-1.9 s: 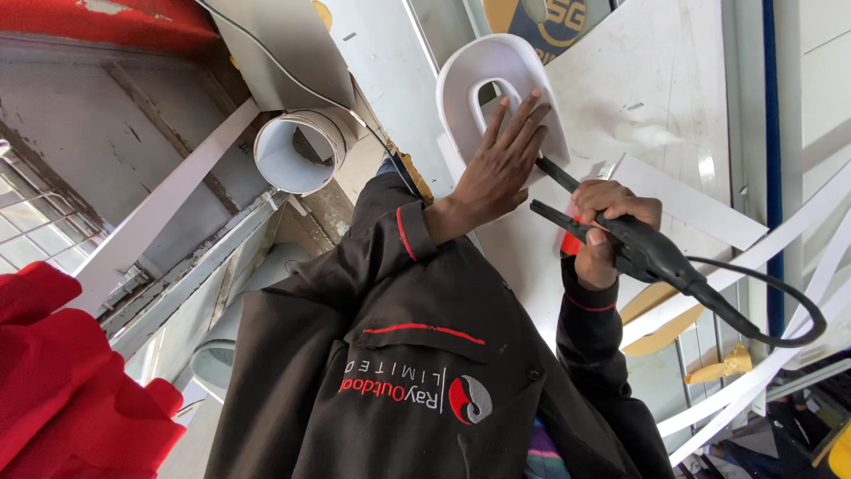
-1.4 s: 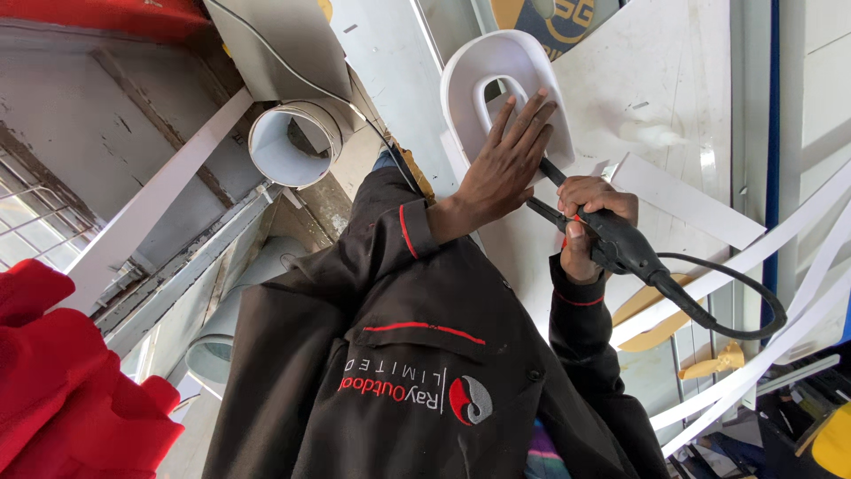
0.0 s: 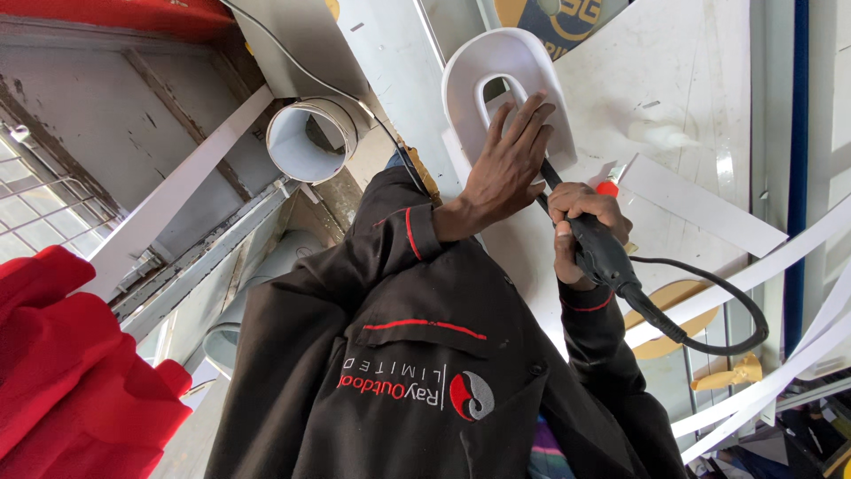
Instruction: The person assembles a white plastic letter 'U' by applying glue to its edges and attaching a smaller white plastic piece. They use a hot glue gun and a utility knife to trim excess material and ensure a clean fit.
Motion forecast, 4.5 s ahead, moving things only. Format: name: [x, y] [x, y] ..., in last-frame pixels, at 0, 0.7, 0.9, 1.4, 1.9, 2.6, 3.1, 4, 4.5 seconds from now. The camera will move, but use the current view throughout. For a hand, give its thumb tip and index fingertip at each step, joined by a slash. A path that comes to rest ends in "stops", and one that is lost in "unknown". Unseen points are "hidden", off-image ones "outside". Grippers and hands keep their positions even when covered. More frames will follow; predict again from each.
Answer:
black corded flat iron: [594, 243] [595, 243] [594, 241] [615, 252] [628, 253] [608, 236] [603, 236] [613, 236] [630, 239]
left hand: [538, 188]/[545, 134] [537, 189]/[546, 134] [525, 195]/[551, 123] [528, 195]/[556, 113] [535, 192]/[555, 114] [546, 185]/[550, 131] [544, 190]/[545, 134] [548, 186]/[555, 129] [540, 189]/[557, 132]
right hand: [563, 225]/[564, 218] [562, 220]/[565, 215] [562, 221]/[566, 215] [574, 238]/[589, 222] [589, 242]/[605, 225] [573, 221]/[579, 214] [569, 217]/[574, 212] [575, 213]/[582, 208] [592, 227]/[602, 216]

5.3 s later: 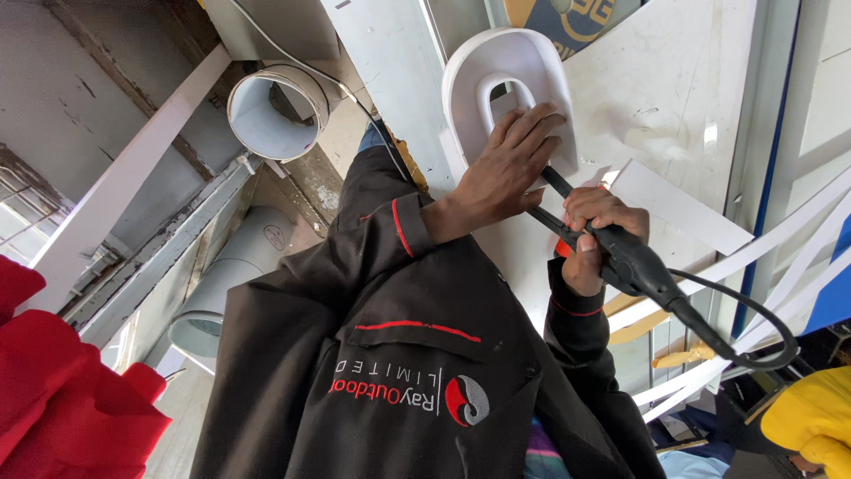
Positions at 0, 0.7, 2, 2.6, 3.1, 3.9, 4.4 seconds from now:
white plastic letter U: [509, 102] [511, 103] [510, 101] [511, 105] [506, 97] [511, 96] [527, 110]
black corded flat iron: [625, 255] [623, 260] [624, 254] [654, 270] [708, 395] [660, 322] [641, 325]
left hand: [539, 190]/[554, 148] [536, 192]/[552, 148] [546, 191]/[548, 142] [538, 194]/[555, 143] [518, 162]/[562, 147] [522, 150]/[538, 151] [521, 181]/[605, 128]
right hand: [587, 240]/[592, 225] [584, 237]/[587, 228] [584, 231]/[585, 224] [604, 237]/[608, 223] [735, 393]/[708, 366] [663, 312]/[662, 315] [637, 345]/[656, 352]

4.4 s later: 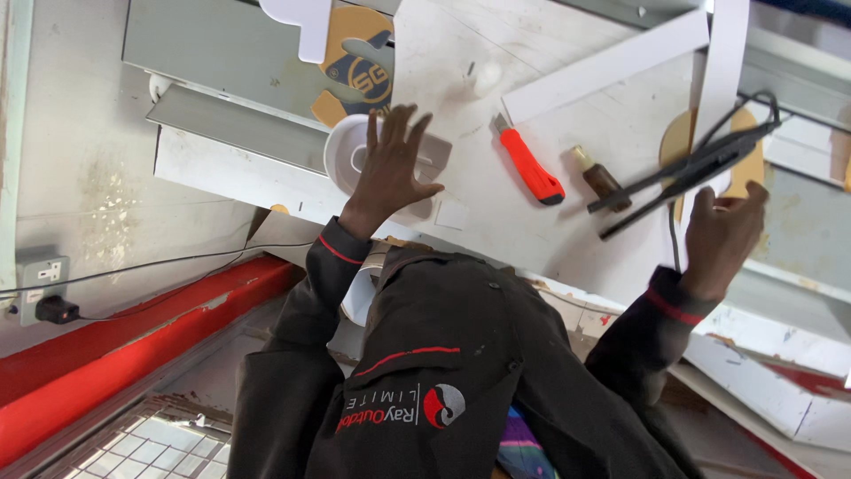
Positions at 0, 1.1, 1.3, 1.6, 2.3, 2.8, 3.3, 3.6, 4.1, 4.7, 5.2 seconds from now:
white plastic letter U: [383, 157] [393, 168] [393, 166] [390, 165] [389, 163] [391, 162] [392, 160] [391, 156] [392, 160] [400, 159] [404, 161]
left hand: [441, 189]/[430, 116] [429, 181]/[447, 131] [429, 171]/[447, 136] [426, 168]/[445, 137] [434, 172]/[443, 141] [429, 175]/[445, 140] [426, 168]/[452, 134] [426, 170]/[452, 133] [420, 171]/[443, 153] [431, 161]/[433, 156] [433, 158]/[426, 153]
right hand: [711, 197]/[750, 182] [447, 172]/[450, 161] [445, 170]/[449, 160] [445, 166]/[447, 156] [449, 169]/[455, 139] [446, 174]/[455, 139] [437, 164]/[446, 153] [442, 161]/[448, 153] [443, 166]/[447, 156] [467, 151]/[484, 124] [499, 155]/[504, 142]

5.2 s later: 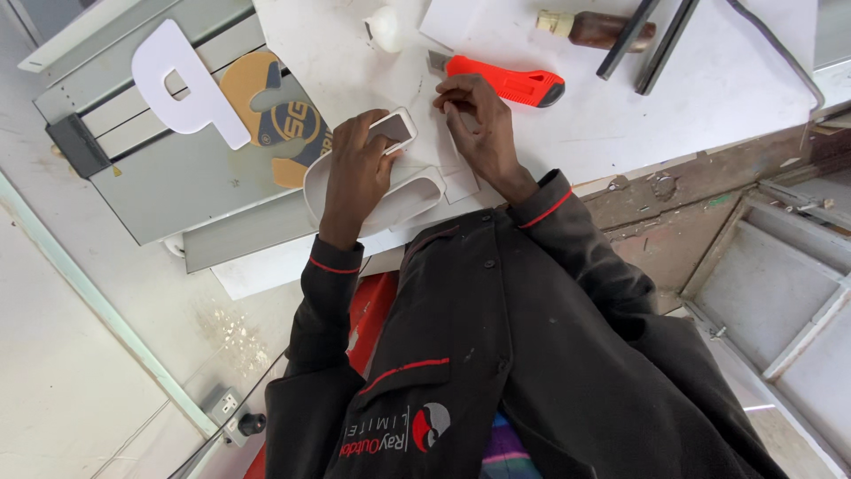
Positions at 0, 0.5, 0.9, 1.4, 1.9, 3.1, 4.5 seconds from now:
white glue bottle with nozzle: [384, 28] [384, 28] [384, 28] [384, 28] [384, 28] [418, 116] [412, 114]
right hand: [449, 105]/[442, 89] [408, 139]/[397, 100] [412, 137]/[394, 98] [421, 133]/[398, 101] [422, 77]/[411, 56] [380, 124]/[385, 101] [369, 120]/[386, 101]

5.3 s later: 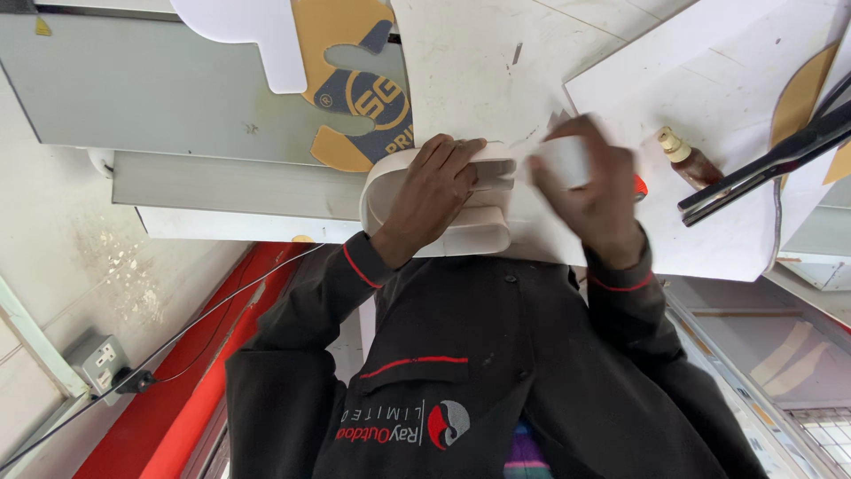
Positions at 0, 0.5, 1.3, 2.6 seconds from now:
white glue bottle with nozzle: [565, 160] [665, 110] [663, 102] [663, 102]
small brown spray bottle: [691, 161] [691, 161] [686, 153] [535, 179]
right hand: [529, 155]/[550, 138] [657, 129]/[727, 100] [668, 171]/[700, 146] [526, 176]/[525, 158]

